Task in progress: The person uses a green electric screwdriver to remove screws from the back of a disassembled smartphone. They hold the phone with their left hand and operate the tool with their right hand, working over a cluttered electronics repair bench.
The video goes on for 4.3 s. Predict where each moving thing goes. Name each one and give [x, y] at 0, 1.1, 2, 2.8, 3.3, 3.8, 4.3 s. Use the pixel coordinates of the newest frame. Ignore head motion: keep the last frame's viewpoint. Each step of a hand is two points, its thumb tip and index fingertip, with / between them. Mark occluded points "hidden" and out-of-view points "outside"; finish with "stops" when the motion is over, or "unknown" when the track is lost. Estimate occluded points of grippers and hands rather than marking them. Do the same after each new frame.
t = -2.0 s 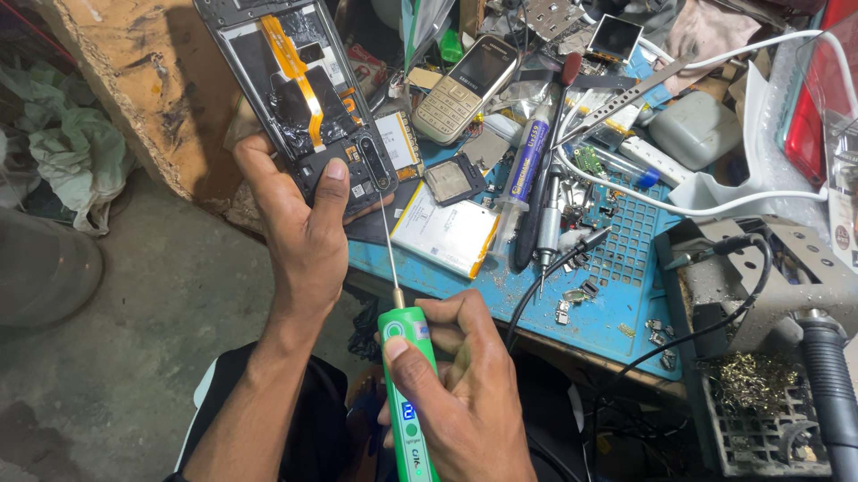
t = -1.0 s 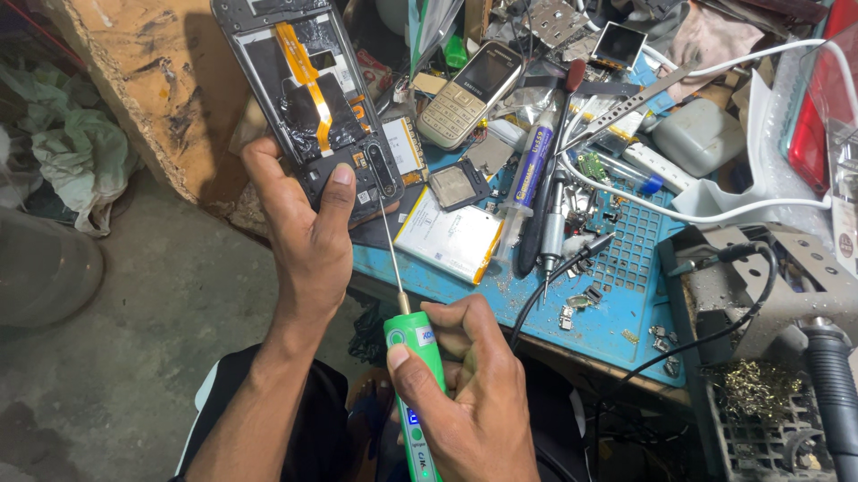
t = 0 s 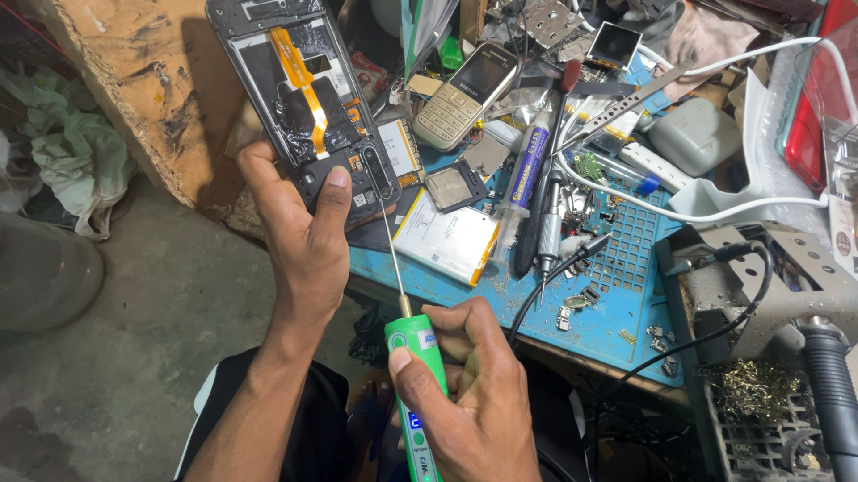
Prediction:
green electric screwdriver: [420, 391] [414, 374] [424, 371] [424, 374] [430, 377] [425, 369] [433, 377]
right hand: [400, 353]/[419, 319] [388, 334]/[410, 303] [398, 336]/[422, 301] [396, 342]/[427, 307] [394, 341]/[428, 313] [395, 340]/[431, 316] [399, 344]/[431, 322]

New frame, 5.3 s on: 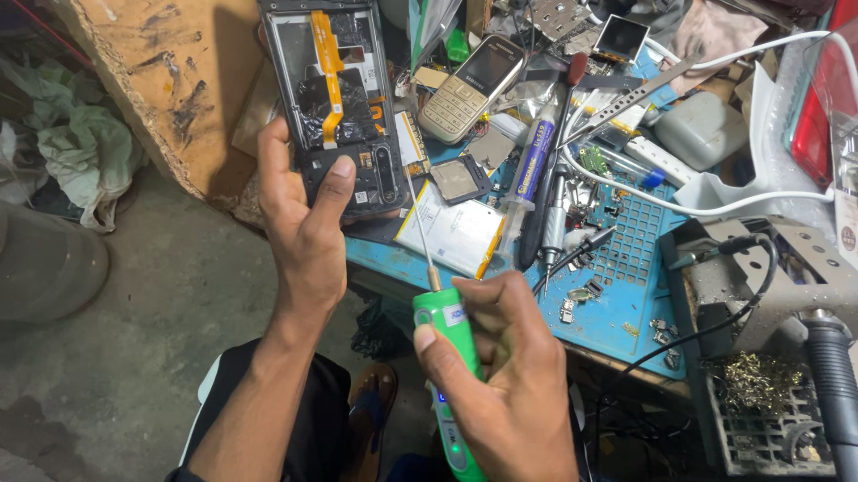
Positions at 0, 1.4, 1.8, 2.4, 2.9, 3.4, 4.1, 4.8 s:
disassembled black smartphone with orange ribbon cable: [332, 95] [353, 107] [357, 110] [366, 111] [346, 105] [343, 104] [338, 102] [334, 104]
green electric screwdriver: [452, 364] [448, 359] [449, 359] [452, 359] [455, 381] [455, 381] [455, 381] [459, 391]
left hand: [350, 161]/[315, 111] [354, 162]/[341, 106] [354, 163]/[342, 104] [357, 167]/[339, 99] [344, 164]/[333, 105] [344, 162]/[327, 108] [340, 160]/[321, 99] [339, 162]/[315, 106]
right hand: [426, 334]/[453, 299] [418, 328]/[443, 301] [416, 324]/[442, 294] [420, 325]/[444, 294] [426, 354]/[447, 320] [427, 350]/[450, 320] [429, 353]/[448, 321] [424, 360]/[447, 322]

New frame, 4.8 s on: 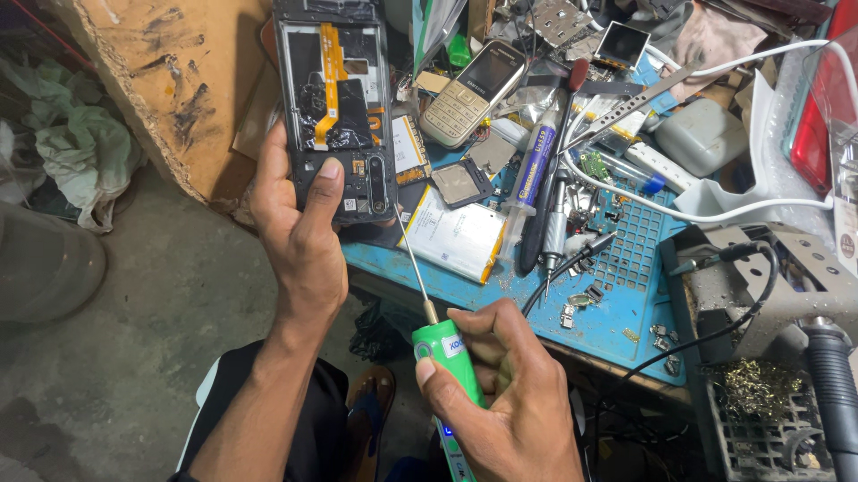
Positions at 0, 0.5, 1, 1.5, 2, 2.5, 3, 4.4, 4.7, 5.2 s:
disassembled black smartphone with orange ribbon cable: [334, 103] [328, 100] [327, 100] [327, 102] [302, 119] [313, 120] [339, 141] [347, 133] stops
green electric screwdriver: [459, 392] [451, 398] [451, 399] [449, 400] [456, 394] [429, 373] [415, 364] [428, 374] [449, 374] [453, 370]
left hand: [339, 162]/[315, 105] [338, 161]/[310, 109] [336, 158]/[311, 110] [336, 165]/[306, 114] [337, 184]/[297, 116] [361, 161]/[276, 95] [368, 170]/[266, 96] [366, 155]/[325, 134] [318, 149]/[307, 129] [292, 159]/[292, 152]
right hand: [423, 361]/[447, 323] [418, 375]/[441, 337] [421, 373]/[441, 337] [413, 374]/[435, 335] [426, 380]/[448, 331] [397, 344]/[439, 300] [386, 336]/[423, 295] [398, 357]/[425, 305] [426, 348]/[454, 302] [434, 341]/[466, 299]

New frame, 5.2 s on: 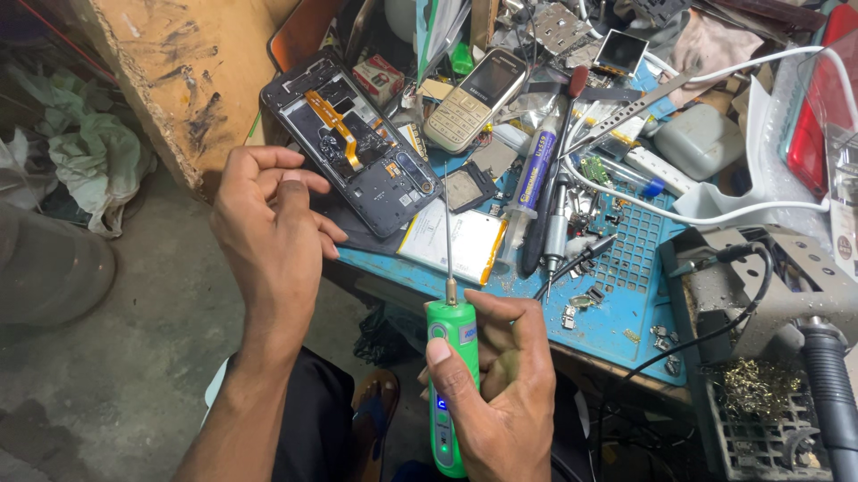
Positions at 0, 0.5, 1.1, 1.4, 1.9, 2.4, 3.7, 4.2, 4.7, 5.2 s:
disassembled black smartphone with orange ribbon cable: [351, 142] [349, 140] [362, 141] [370, 149] [307, 153] [309, 159] [286, 160] [291, 165] [278, 167] [288, 161]
green electric screwdriver: [453, 371] [450, 368] [466, 266] [483, 265] [481, 292] [457, 346] [448, 356] [440, 335] [398, 355] [412, 339]
left hand: [297, 164]/[297, 157] [353, 175]/[289, 135] [390, 189]/[355, 136] [394, 203]/[388, 158] [352, 175]/[345, 146] [357, 172]/[320, 134] [325, 163]/[299, 135] [333, 170]/[308, 139] [317, 165]/[297, 137] [327, 165]/[308, 138]
right hand: [435, 342]/[466, 301] [436, 346]/[467, 303] [434, 228]/[501, 198] [450, 223]/[515, 193] [462, 258]/[487, 213] [433, 309]/[450, 271] [421, 321]/[436, 268] [414, 307]/[436, 248] [383, 329]/[391, 268] [395, 317]/[413, 257]

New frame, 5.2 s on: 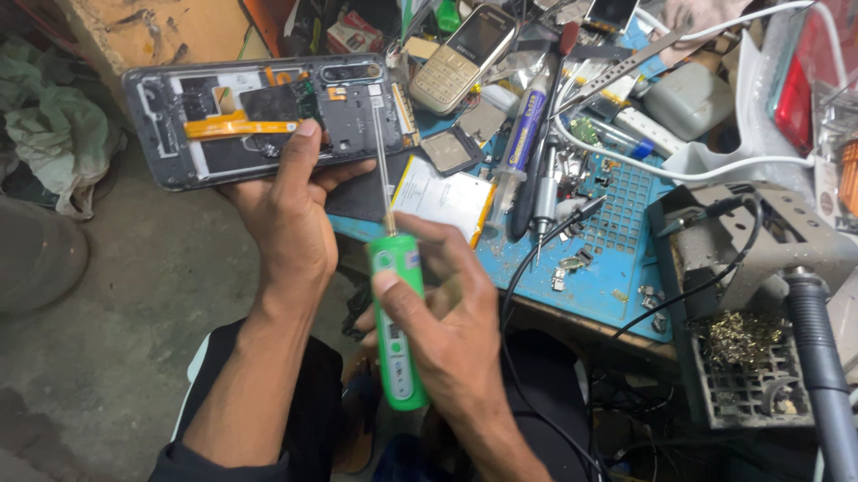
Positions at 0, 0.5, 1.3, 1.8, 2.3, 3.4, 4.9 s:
disassembled black smartphone with orange ribbon cable: [263, 120] [282, 116] [291, 100] [287, 105] [287, 106] [287, 108] [278, 111]
green electric screwdriver: [399, 303] [422, 320] [426, 330] [434, 343] [434, 344] [431, 341] [426, 337]
left hand: [305, 128]/[284, 100] [327, 130]/[312, 103] [364, 147]/[356, 132] [360, 146]/[352, 136] [360, 149]/[354, 140] [361, 148]/[354, 143] [352, 141]/[338, 126]
right hand: [381, 279]/[398, 221] [407, 284]/[420, 231] [409, 295]/[424, 240] [408, 303]/[427, 257] [416, 314]/[432, 283] [413, 310]/[428, 281] [411, 307]/[424, 274]

